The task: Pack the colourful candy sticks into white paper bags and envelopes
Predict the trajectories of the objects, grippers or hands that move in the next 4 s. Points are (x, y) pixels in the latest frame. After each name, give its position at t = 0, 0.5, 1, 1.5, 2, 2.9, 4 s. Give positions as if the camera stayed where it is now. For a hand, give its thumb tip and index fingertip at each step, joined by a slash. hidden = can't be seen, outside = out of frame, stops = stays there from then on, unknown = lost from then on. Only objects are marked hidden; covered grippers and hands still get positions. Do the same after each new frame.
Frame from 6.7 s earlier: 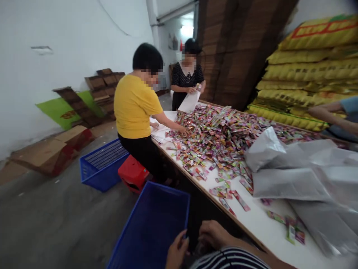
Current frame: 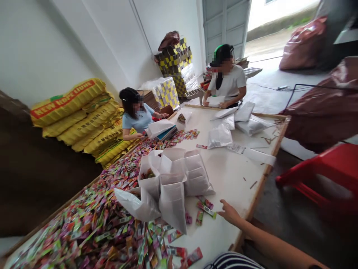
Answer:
filled white paper bag: (197, 176) (193, 172) (188, 160) (195, 165) stops
filled white paper bag: (173, 203) (173, 190) (173, 178) (181, 190) stops
open white bag of candy: (135, 205) (135, 205) (135, 205) (135, 205) (135, 205) outside (117, 151)
right hand: (220, 212)/(219, 203) (204, 190)/(206, 181) (198, 174)/(199, 165) (199, 211)/(194, 206) (172, 214)/(172, 210) outside (226, 230)/(222, 224)

